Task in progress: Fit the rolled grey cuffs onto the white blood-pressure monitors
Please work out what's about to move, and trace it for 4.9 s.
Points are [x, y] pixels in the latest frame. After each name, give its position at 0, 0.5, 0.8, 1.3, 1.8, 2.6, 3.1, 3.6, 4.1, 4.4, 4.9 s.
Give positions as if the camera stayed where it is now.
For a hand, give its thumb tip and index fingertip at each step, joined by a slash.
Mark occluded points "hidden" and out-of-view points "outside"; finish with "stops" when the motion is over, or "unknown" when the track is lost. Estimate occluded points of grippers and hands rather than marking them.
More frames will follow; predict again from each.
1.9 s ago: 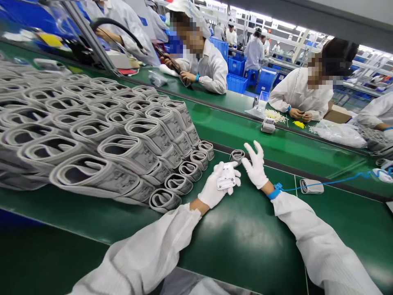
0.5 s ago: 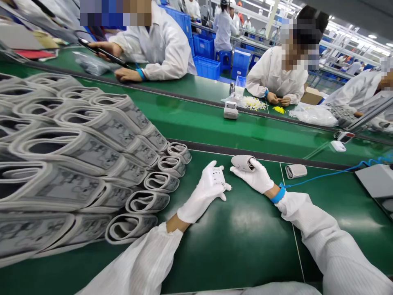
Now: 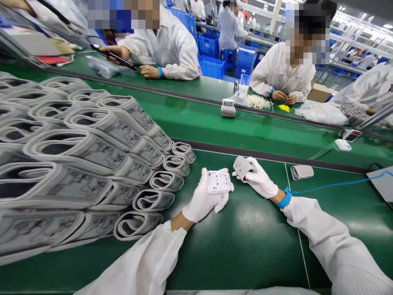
white blood-pressure monitor: [219, 181] [207, 182] [202, 184] [192, 188] [192, 192] [162, 201] [186, 197] [221, 179] [216, 180] [227, 183] [239, 178]
rolled grey cuff: [243, 168] [235, 180] [235, 182] [233, 184] [231, 186] [223, 187] [222, 190] [235, 181] [224, 193] [225, 200] [232, 198]
left hand: [205, 167]/[230, 171] [206, 174]/[229, 172] [208, 177]/[231, 174] [209, 178]/[230, 175] [211, 179]/[230, 175] [208, 179]/[232, 188] [219, 180]/[227, 174] [230, 193]/[229, 168] [224, 181]/[224, 170] [225, 182]/[229, 176] [224, 178]/[229, 178]
right hand: [245, 176]/[244, 160] [231, 197]/[233, 164] [231, 197]/[232, 166] [230, 196]/[230, 170] [230, 197]/[229, 171] [228, 196]/[228, 175] [227, 198]/[228, 174] [230, 193]/[233, 176] [236, 183]/[229, 176] [230, 194]/[228, 182] [230, 193]/[233, 191]

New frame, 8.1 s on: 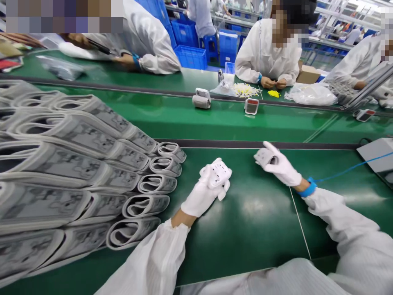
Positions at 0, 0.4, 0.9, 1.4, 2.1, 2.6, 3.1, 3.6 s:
white blood-pressure monitor: [219, 173] [212, 175] [210, 179] [209, 180] [213, 181] [223, 173] [216, 168] [231, 171]
rolled grey cuff: [265, 157] [232, 169] [233, 175] [233, 176] [231, 183] [235, 176] [224, 181] [225, 194]
left hand: [213, 163]/[223, 159] [203, 162]/[228, 164] [200, 168]/[223, 164] [200, 170]/[222, 164] [213, 172]/[221, 165] [232, 186]/[219, 157] [217, 182]/[213, 162] [221, 172]/[221, 166]
right hand: [266, 167]/[266, 142] [228, 186]/[230, 156] [228, 189]/[227, 159] [228, 187]/[227, 161] [228, 186]/[225, 167] [227, 188]/[231, 160] [227, 187]/[225, 164] [228, 187]/[225, 175]

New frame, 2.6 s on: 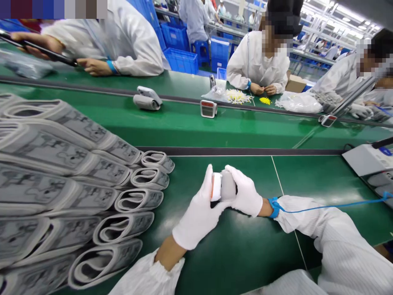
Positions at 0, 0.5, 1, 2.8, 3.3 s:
white blood-pressure monitor: [216, 187] [203, 182] [214, 187] [212, 181] [221, 148]
rolled grey cuff: [228, 186] [216, 191] [217, 206] [218, 198] [232, 157]
left hand: [225, 197]/[211, 167] [208, 193]/[205, 171] [213, 182]/[213, 175] unknown
right hand: [220, 199]/[224, 168] [220, 199]/[217, 173] [220, 198]/[218, 185] [221, 190]/[219, 179] [241, 144]/[233, 141]

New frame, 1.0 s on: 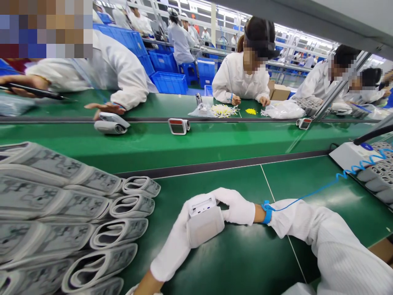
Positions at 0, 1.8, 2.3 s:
white blood-pressure monitor: [202, 206] [200, 199] [207, 164]
rolled grey cuff: [206, 226] [207, 217] [219, 171]
right hand: [210, 217]/[206, 203] [209, 208]/[207, 196] [227, 157]/[220, 154]

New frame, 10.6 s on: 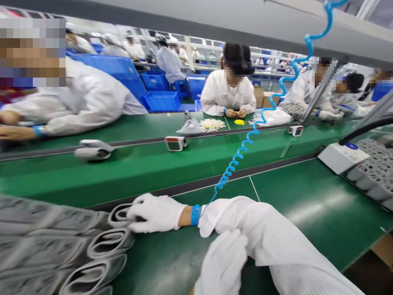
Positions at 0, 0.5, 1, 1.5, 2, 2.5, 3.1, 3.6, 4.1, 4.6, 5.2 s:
rolled grey cuff: [125, 216] [130, 211] [135, 207] [159, 195] [200, 211] [188, 223] [192, 218] [193, 206] [193, 208] [197, 207] [200, 211]

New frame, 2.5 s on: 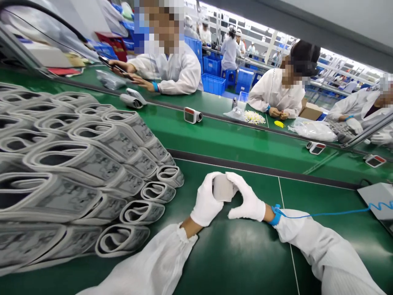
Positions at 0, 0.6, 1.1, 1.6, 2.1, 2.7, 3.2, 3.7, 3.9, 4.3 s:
rolled grey cuff: [223, 188] [227, 185] [228, 177] [228, 178] [230, 179] [231, 184] [232, 178] [232, 183] [232, 180] [228, 182]
left hand: [226, 190]/[222, 173] [232, 191]/[224, 171] [235, 188]/[227, 168] [231, 183]/[224, 168] [232, 189]/[226, 169] [228, 193]/[226, 170] [235, 193]/[229, 169] [237, 193]/[228, 169] stops
right hand: [227, 216]/[227, 174] [225, 201]/[232, 170] [234, 186]/[236, 166] [235, 182]/[236, 166] [234, 183]/[238, 164] [235, 190]/[236, 167] [235, 185]/[238, 164] [235, 187]/[236, 165] stops

